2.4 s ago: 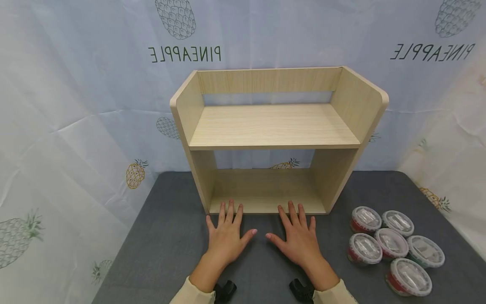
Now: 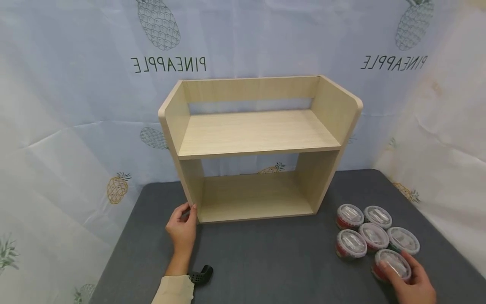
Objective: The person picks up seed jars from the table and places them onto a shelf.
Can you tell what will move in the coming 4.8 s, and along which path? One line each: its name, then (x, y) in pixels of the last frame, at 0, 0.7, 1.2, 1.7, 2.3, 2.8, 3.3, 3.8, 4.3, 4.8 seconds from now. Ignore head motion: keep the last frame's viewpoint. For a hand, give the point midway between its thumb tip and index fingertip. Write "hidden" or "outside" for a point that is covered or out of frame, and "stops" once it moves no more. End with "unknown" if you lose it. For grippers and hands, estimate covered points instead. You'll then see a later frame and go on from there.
red-labeled seed jar with clear lid: (392, 266) (392, 267) (391, 266) (391, 266) (399, 263) (352, 216) (301, 189) (294, 185) stops
right hand: (399, 258) (395, 261) (394, 261) (394, 262) (404, 255) (354, 210) (302, 183) (295, 181) (294, 183) (296, 187)

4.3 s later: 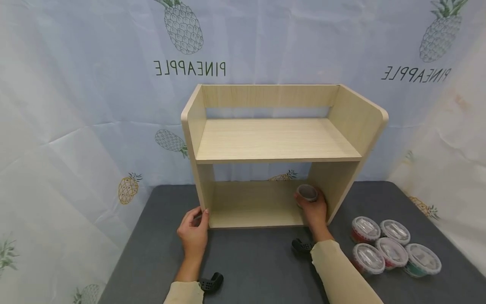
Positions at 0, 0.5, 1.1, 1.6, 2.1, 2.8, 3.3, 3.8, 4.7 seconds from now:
green-labeled seed jar with clear lid: (421, 260) (421, 260) (421, 260) (421, 260) (422, 260) (422, 260) (422, 260) (423, 261) (442, 263)
right hand: (307, 192) (309, 197) (352, 214) (453, 240) (433, 253) (430, 255) (428, 255) (430, 255) (456, 261)

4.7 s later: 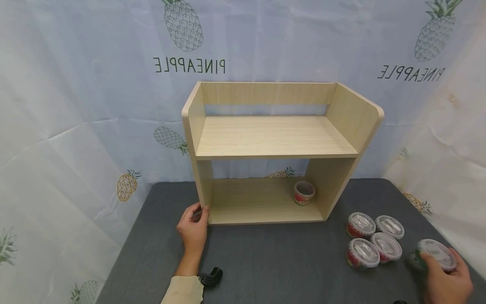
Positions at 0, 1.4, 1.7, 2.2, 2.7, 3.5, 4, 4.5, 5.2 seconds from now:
green-labeled seed jar with clear lid: (434, 257) (310, 198) (279, 194) (261, 194) stops
right hand: (448, 255) (314, 193) (281, 189) (263, 191) (262, 191) (262, 192) (269, 205) (298, 217) (372, 236)

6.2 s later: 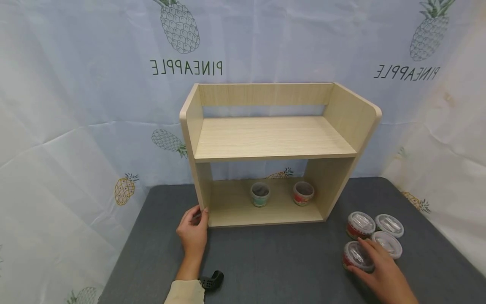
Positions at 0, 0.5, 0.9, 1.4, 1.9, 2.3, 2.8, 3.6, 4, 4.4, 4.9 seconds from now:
red-labeled seed jar with clear lid: (358, 258) (357, 258) (357, 257) (356, 257) (356, 257) (356, 257) (331, 241) (251, 204) (232, 198) (223, 197) (219, 196)
right hand: (356, 258) (355, 256) (357, 253) (358, 253) (359, 255) (358, 256) (332, 239) (248, 204) (228, 198) (223, 196) (219, 195)

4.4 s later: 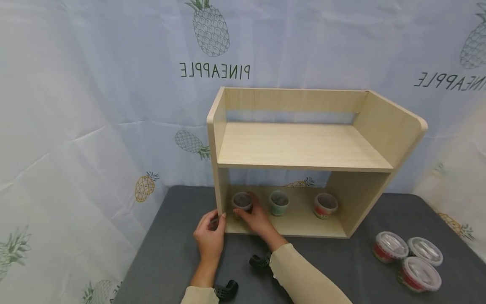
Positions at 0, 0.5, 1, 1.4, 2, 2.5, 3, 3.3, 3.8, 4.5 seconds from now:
right hand: (241, 202) (237, 200) (235, 200) (236, 200) (238, 200) (249, 215) (305, 245) (390, 251) (446, 268) (427, 270)

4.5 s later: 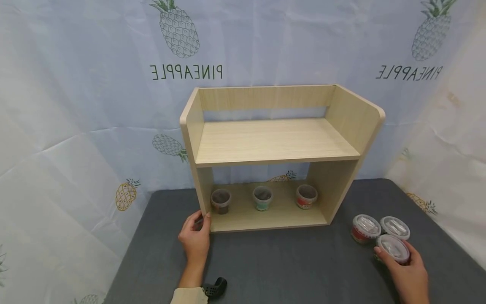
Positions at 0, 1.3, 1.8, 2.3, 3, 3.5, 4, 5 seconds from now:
red-labeled seed jar with pinkish lid: (392, 251) (393, 250) (392, 251) (392, 251) (402, 250) (391, 208) (346, 130) (330, 124)
right hand: (398, 246) (397, 247) (396, 247) (397, 247) (408, 242) (394, 201) (345, 124) (331, 115)

